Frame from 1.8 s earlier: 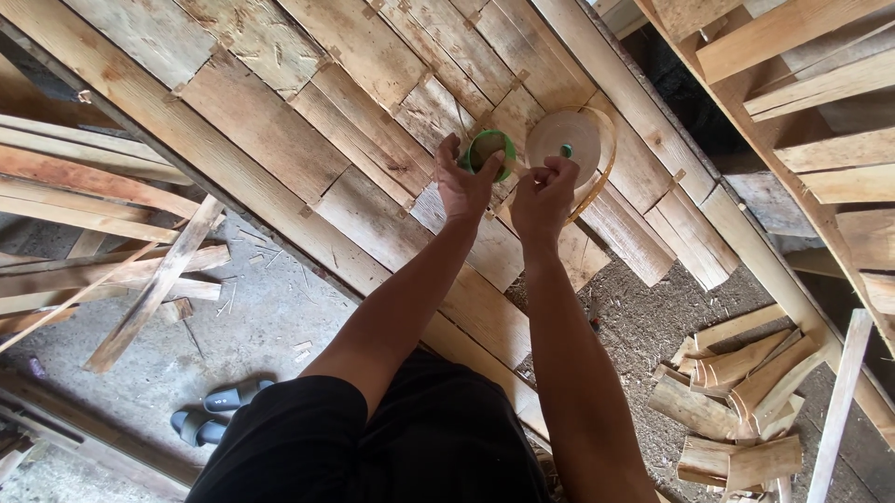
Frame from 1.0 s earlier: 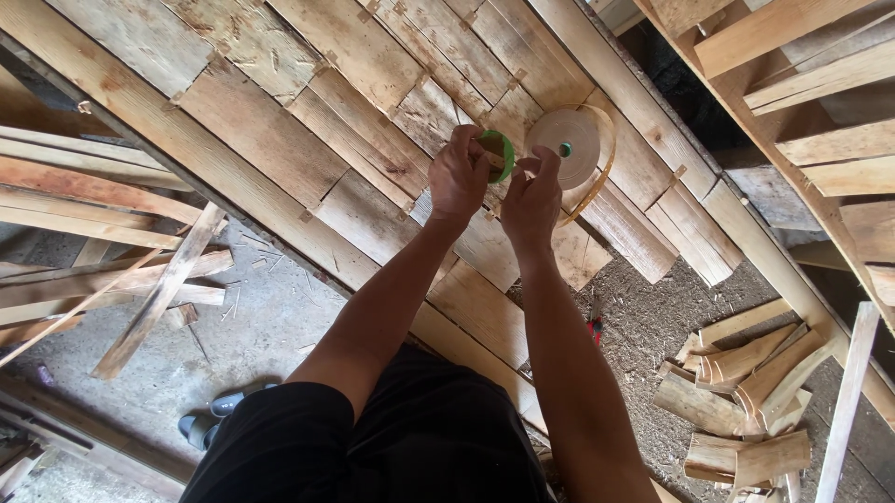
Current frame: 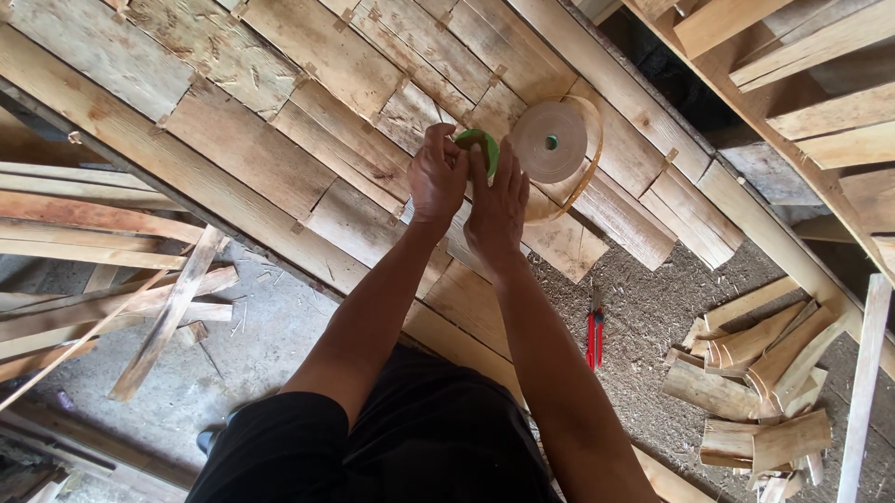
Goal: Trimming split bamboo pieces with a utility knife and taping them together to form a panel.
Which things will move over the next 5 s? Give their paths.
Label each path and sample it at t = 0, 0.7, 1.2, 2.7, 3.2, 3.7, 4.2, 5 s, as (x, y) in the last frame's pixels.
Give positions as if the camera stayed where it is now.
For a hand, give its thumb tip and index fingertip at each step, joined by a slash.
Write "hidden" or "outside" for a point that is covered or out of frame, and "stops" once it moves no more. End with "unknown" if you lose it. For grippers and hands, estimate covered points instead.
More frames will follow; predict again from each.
short strip of brown paper tape: (467, 151) (468, 157) (509, 216) (712, 232) (701, 183) stops
left hand: (461, 151)/(452, 127) (455, 151)/(444, 127) (506, 204)/(490, 175) (662, 260)/(668, 240) (684, 234)/(703, 201) (690, 222)/(707, 192) (691, 216)/(713, 189) (691, 216)/(705, 188)
right hand: (483, 203)/(484, 146) (488, 207)/(485, 153) (527, 216)/(544, 198) (728, 235)/(749, 232) (715, 185)/(727, 187) (706, 184)/(716, 189) (705, 185)/(715, 192) (711, 178)/(726, 191)

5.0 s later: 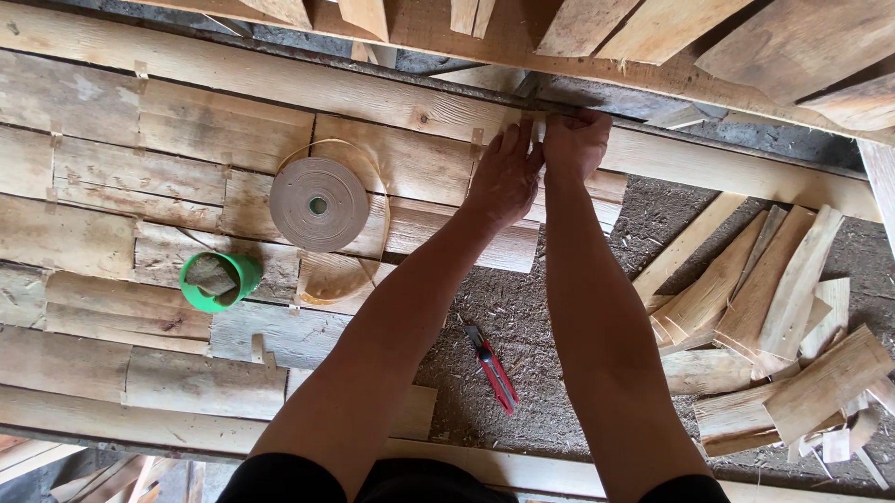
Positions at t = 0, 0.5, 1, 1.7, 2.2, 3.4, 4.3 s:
short strip of brown paper tape: (536, 119) (536, 116) (536, 115) (536, 113) (534, 110) (507, 117) (507, 117)
left hand: (538, 174)/(537, 135) (537, 170)/(530, 136) (528, 172)/(532, 135) (527, 174)/(526, 138) (530, 168)/(529, 123) (383, 410)/(376, 398) (257, 353)/(245, 347)
right hand: (553, 110)/(581, 114) (564, 102)/(585, 111) (543, 116)/(596, 116) (543, 114)/(602, 116) (535, 116)/(596, 112) (605, 201)/(620, 186) (494, 384)/(500, 370)

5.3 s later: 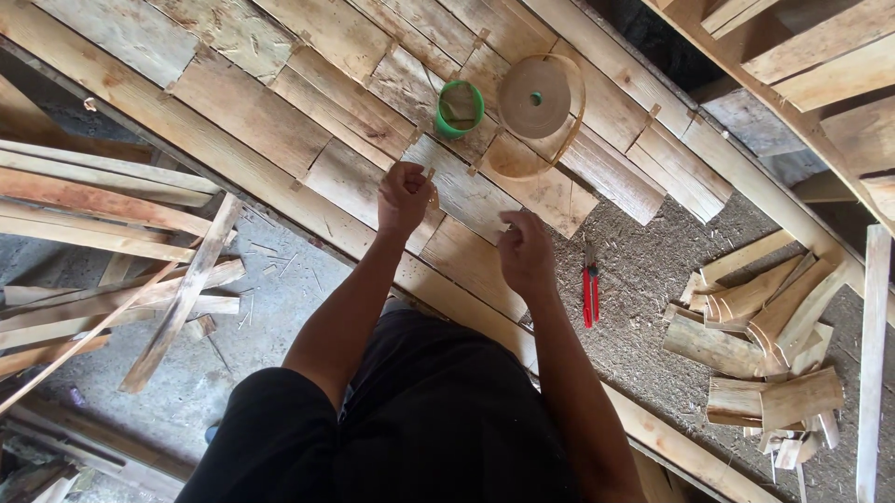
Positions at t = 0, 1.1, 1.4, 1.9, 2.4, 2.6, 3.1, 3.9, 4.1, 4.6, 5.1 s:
short strip of brown paper tape: (428, 179) (437, 196) (464, 203) (450, 191) (452, 176) (460, 161) (460, 130) (467, 123) (468, 124) (477, 125) (478, 117)
left hand: (429, 183)/(421, 170) (429, 182)/(421, 173) (430, 186)/(425, 181) (455, 178)/(455, 184) (446, 170)/(446, 163) (452, 155)/(451, 150) (448, 126)/(447, 115) (465, 117)/(427, 107) (469, 115)/(428, 108) (467, 114)/(436, 110) (475, 114)/(430, 110)
right hand: (502, 234)/(508, 217) (453, 202)/(458, 193) (466, 203)/(470, 199) (455, 193)/(463, 172) (449, 187)/(464, 155) (465, 162)/(484, 142) (472, 126)/(485, 112) (473, 122)/(499, 113) (472, 122)/(498, 114) (482, 132)/(504, 128) (479, 120)/(502, 116)

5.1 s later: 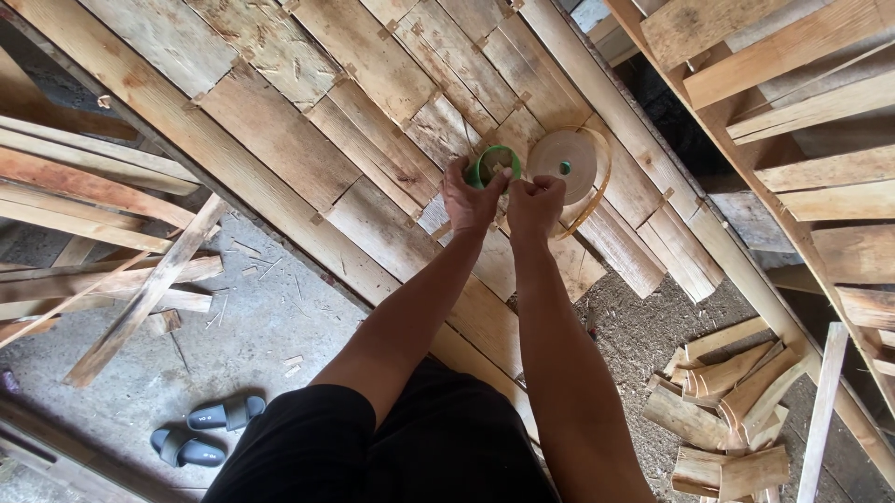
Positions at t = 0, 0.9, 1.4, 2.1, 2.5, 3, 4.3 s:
short strip of brown paper tape: (515, 177) (520, 185) (499, 176) (501, 178) (502, 167) (494, 176) (505, 283)
left hand: (514, 175)/(467, 160) (503, 177)/(500, 172) (494, 173)/(490, 176) (495, 173)/(489, 179) (495, 173)/(491, 176) (488, 171)/(484, 174) (500, 289)/(495, 291)
right hand: (515, 181)/(537, 180) (521, 184)/(540, 180) (531, 201)/(537, 168) (512, 221)/(523, 175) (512, 223)/(515, 169) (521, 225)/(536, 201) (521, 280)/(533, 261)

